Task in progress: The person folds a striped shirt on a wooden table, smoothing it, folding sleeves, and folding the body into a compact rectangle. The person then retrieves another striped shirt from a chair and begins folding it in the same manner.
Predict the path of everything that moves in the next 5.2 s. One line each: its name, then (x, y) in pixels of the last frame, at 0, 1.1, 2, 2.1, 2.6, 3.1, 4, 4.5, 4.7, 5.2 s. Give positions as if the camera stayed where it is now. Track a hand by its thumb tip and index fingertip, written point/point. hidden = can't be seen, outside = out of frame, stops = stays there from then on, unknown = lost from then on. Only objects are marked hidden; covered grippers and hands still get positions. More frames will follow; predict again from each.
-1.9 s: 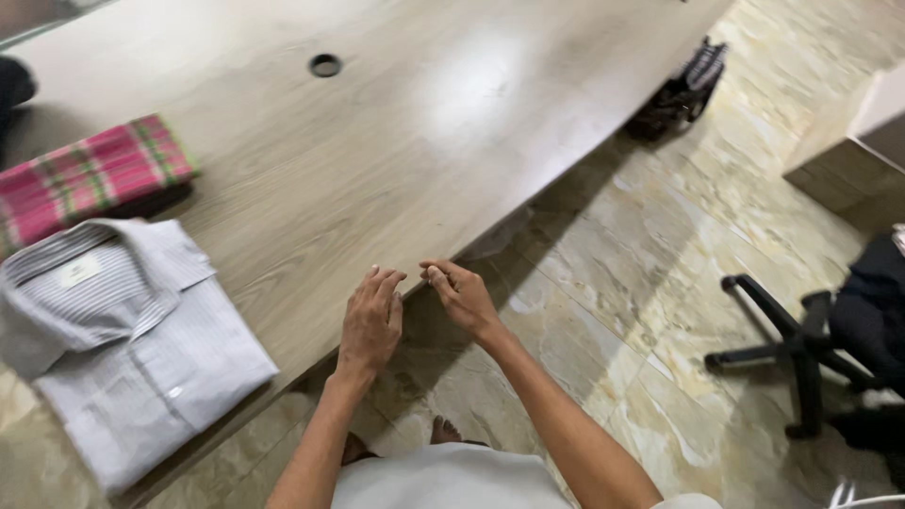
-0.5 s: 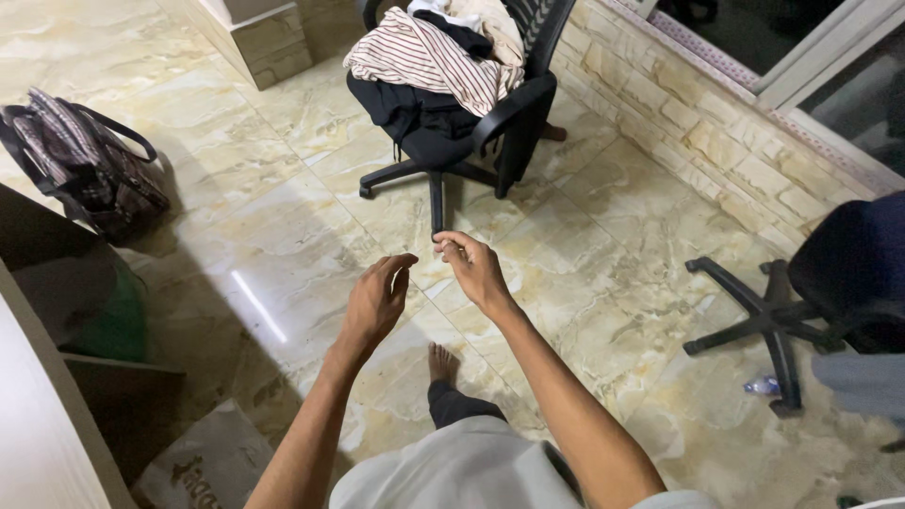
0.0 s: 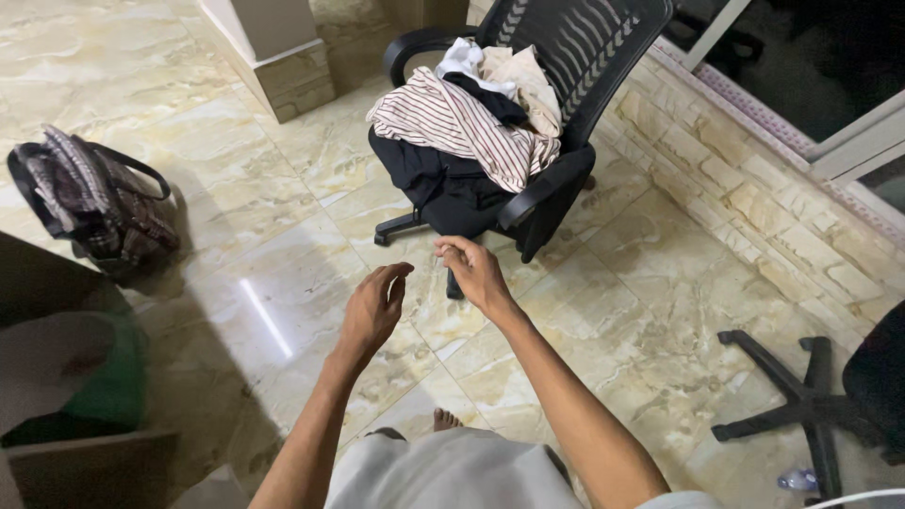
white shirt with maroon stripes: (455, 124) (455, 124) (455, 124) (455, 124) (444, 131) (445, 99) (483, 129) (471, 56) (492, 64) (452, 109)
left hand: (400, 280)/(406, 266) (411, 136)/(421, 130) (433, 150)/(438, 137) (435, 141)/(443, 137) (430, 141)/(437, 145) (452, 118)/(461, 116) (473, 64)/(480, 56) outside (419, 20)/outside (454, 73)/(479, 42)
right hand: (445, 248)/(438, 242) (452, 151)/(448, 153) (473, 204)/(476, 205) (471, 206)/(474, 209) (476, 189)/(461, 200) (509, 145)/(513, 148) (540, 184)/(521, 190) (636, 66)/(639, 61) (595, 45)/(615, 22) (477, 140)/(522, 120)

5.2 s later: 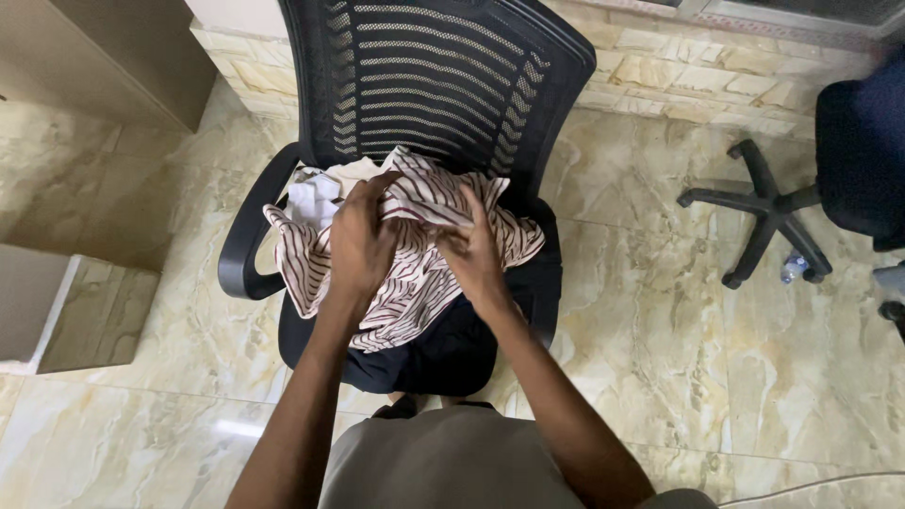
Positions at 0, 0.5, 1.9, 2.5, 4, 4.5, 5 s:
white shirt with maroon stripes: (414, 254) (375, 226) (293, 398) outside outside outside outside
left hand: (390, 218)/(395, 172) (358, 275)/(359, 236) (247, 484)/(230, 472) outside outside outside outside
right hand: (436, 241)/(461, 190) (495, 226)/(465, 220) (339, 324)/(318, 333) outside outside outside outside

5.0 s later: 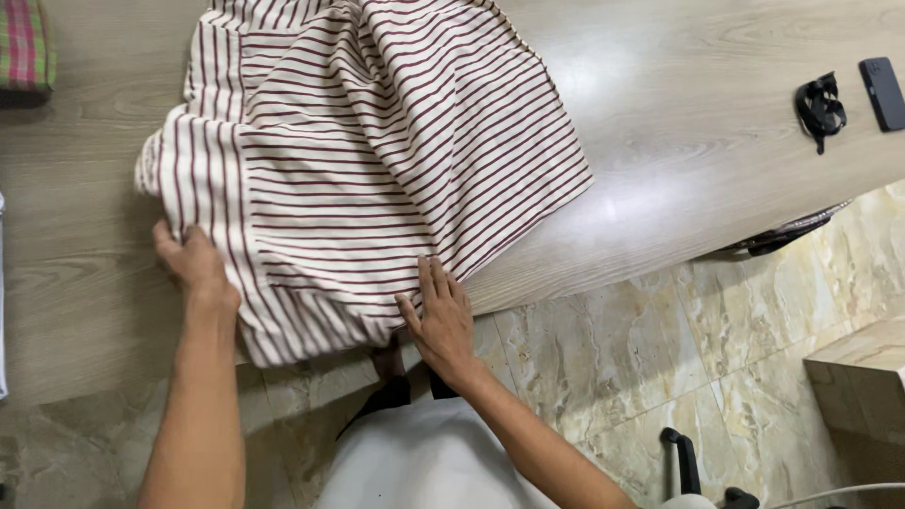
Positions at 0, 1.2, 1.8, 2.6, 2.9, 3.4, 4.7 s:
white shirt with maroon stripes: (365, 177) (468, 154) (450, 155) (434, 163) (436, 152) (436, 152) (433, 162)
left hand: (195, 230)/(164, 219) (457, 246)/(422, 216) (391, 240)/(351, 212) (384, 71)/(368, 38) (367, 57)/(337, 30) (390, 45)/(374, 18) (451, 123)/(433, 92)
right hand: (401, 295)/(424, 255) (607, 244)/(629, 215) (597, 192)/(612, 158) (529, 69)/(539, 35) (544, 48)/(557, 17) (539, 41)/(556, 7) (505, 111)/(511, 77)

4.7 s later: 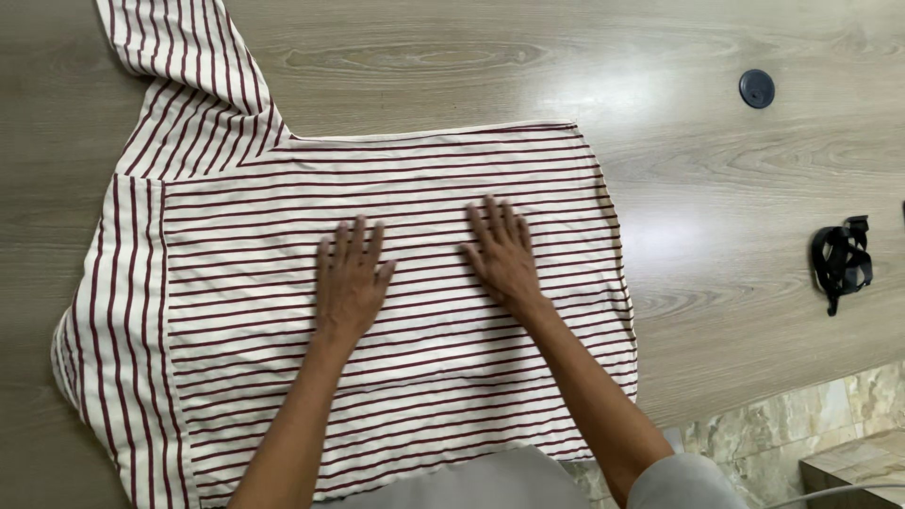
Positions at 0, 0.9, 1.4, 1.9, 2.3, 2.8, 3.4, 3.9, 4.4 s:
white shirt with maroon stripes: (371, 304) (377, 313) (393, 310) (408, 308) (409, 317) (403, 304) (408, 316) (413, 325) (400, 335)
left hand: (394, 261)/(377, 222) (420, 376)/(405, 336) (216, 446)/(165, 424) (448, 394)/(439, 356) (276, 470)/(224, 442) (384, 412)/(361, 377) (222, 480)/(165, 471) (456, 405)/(439, 362) (242, 457)/(196, 433)
right hand: (461, 245)/(471, 203) (431, 379)/(439, 332) (600, 342)/(616, 309) (461, 390)/(460, 349) (590, 374)/(608, 338) (480, 382)/(499, 341) (634, 379)/(662, 354) (481, 396)/(494, 347) (626, 363)/(654, 334)

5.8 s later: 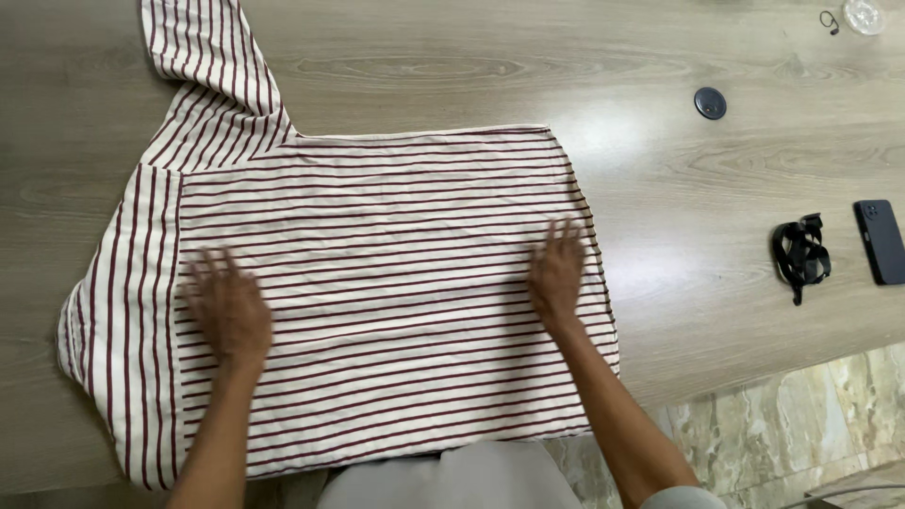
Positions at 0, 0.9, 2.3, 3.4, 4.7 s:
white shirt with maroon stripes: (361, 294) (370, 273) (378, 281) (362, 279) (395, 300)
left hand: (250, 275)/(223, 245) (245, 214)/(213, 189) (370, 181)/(361, 151) (402, 271)/(390, 239) (313, 388)/(282, 352)
right hand: (533, 243)/(556, 215) (555, 182)/(572, 158) (450, 176)/(455, 142) (428, 277)/(433, 241) (557, 355)/(569, 320)

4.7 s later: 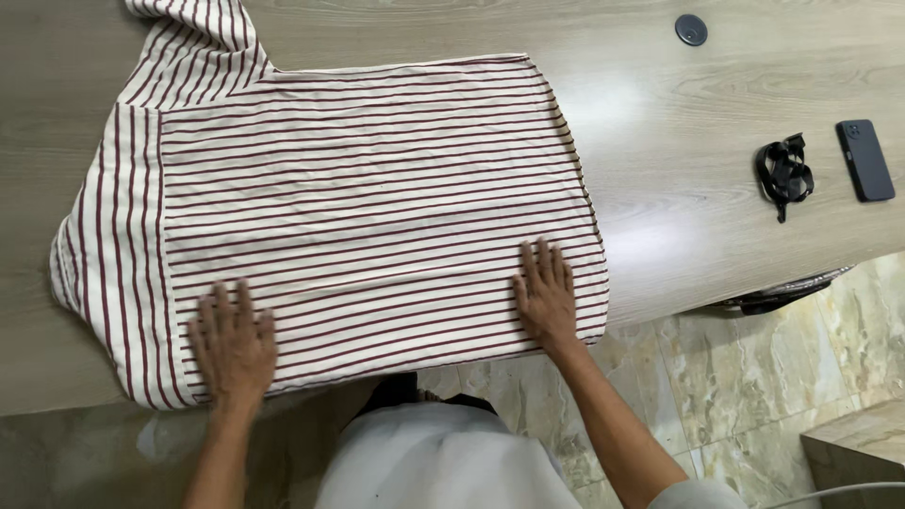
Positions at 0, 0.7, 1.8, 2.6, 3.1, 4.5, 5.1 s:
white shirt with maroon stripes: (346, 223) (375, 208) (367, 236) (364, 225) (347, 179) (355, 183) (334, 193)
left hand: (270, 311)/(236, 277) (202, 377)/(171, 374) (180, 394)/(191, 391) (92, 318)/(108, 345) (148, 258)/(158, 258) (238, 378)/(194, 363) (276, 392)/(277, 386)
right hand: (516, 277)/(527, 241) (619, 307)/(600, 304) (608, 300)/(608, 302) (642, 239)/(640, 231) (604, 204)/(607, 198) (410, 394)/(409, 371) (362, 418)/(388, 362)

